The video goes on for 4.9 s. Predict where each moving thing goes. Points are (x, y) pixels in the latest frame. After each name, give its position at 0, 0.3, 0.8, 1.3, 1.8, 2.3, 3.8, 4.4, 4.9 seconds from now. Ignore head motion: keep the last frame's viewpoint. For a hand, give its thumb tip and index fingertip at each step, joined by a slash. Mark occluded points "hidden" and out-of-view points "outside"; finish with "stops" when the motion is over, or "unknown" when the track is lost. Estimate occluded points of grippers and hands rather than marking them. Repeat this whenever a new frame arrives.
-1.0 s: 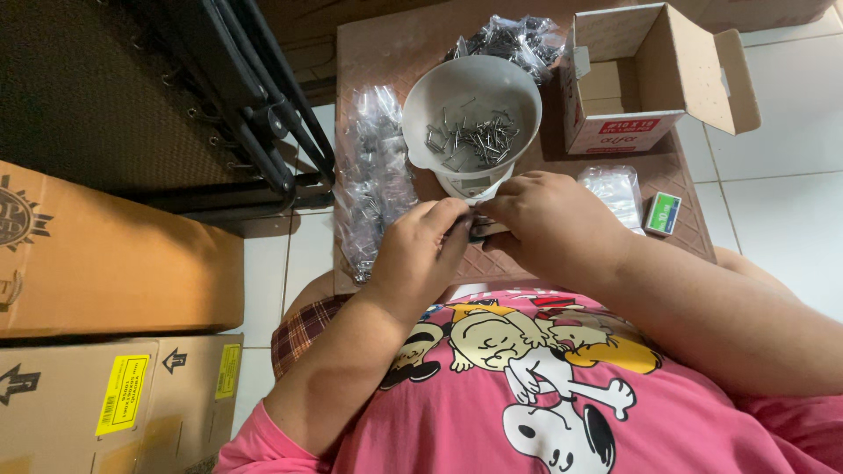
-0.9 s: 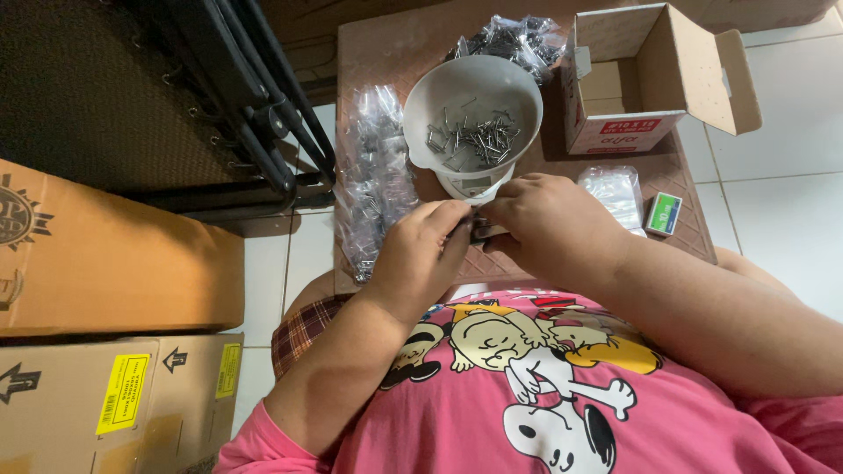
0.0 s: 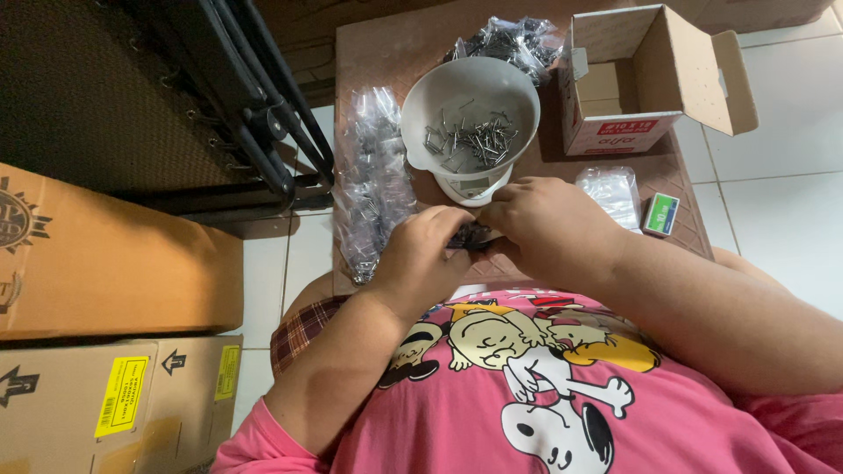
green stapler: hidden hidden (488, 199) (482, 207) (513, 18) outside (445, 238) (463, 233) (490, 191)
small clear bag of nails: (468, 237) (467, 237) (450, 223) (452, 220) (478, 47) (495, 28) hidden hidden hidden
small clear bag of nails: hidden hidden hidden hidden hidden hidden (408, 248) (403, 241) (449, 220)
left hand: (464, 256)/(476, 220) (461, 256)/(474, 222) (468, 234)/(464, 197) (461, 218)/(459, 206) (449, 211)/(452, 194) (444, 220)/(451, 203) (394, 241)/(397, 218) (396, 234)/(394, 233) (450, 206)/(433, 204)
right hand: (493, 249)/(502, 232) (490, 248)/(501, 232) (504, 222)/(498, 171) (484, 228)/(490, 216) (481, 41)/(488, 47) (501, 13)/(514, 14) (436, 255)/(439, 240) (449, 250)/(450, 229) (461, 211)/(466, 190)

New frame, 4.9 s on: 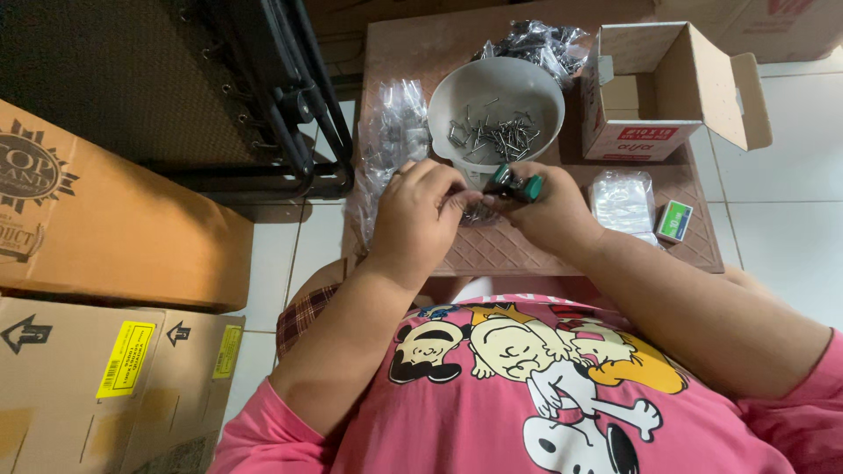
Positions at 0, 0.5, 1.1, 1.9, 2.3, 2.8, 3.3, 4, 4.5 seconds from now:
green stapler: (514, 186) (557, 157) (543, 173) (548, 170) (544, 172) (538, 172) (534, 176) (531, 193) (532, 193)
small clear bag of nails: (474, 208) (501, 194) (499, 205) (499, 215) (503, 214) (501, 223) (502, 227) (503, 244) (504, 247)
left hand: (480, 191)/(463, 189) (492, 158)/(515, 157) (487, 162)/(508, 159) (485, 190)/(496, 174) (496, 199)/(503, 187) (495, 204)/(500, 187) (500, 209)/(510, 192) (498, 222)/(504, 211) (503, 225)/(502, 206)
right hand: (484, 203)/(490, 184) (516, 165)/(520, 150) (509, 186)/(508, 167) (506, 193)/(515, 177) (513, 194)/(524, 181) (500, 201)/(514, 172) (502, 206)/(514, 178) (512, 221)/(507, 203) (499, 228)/(505, 203)

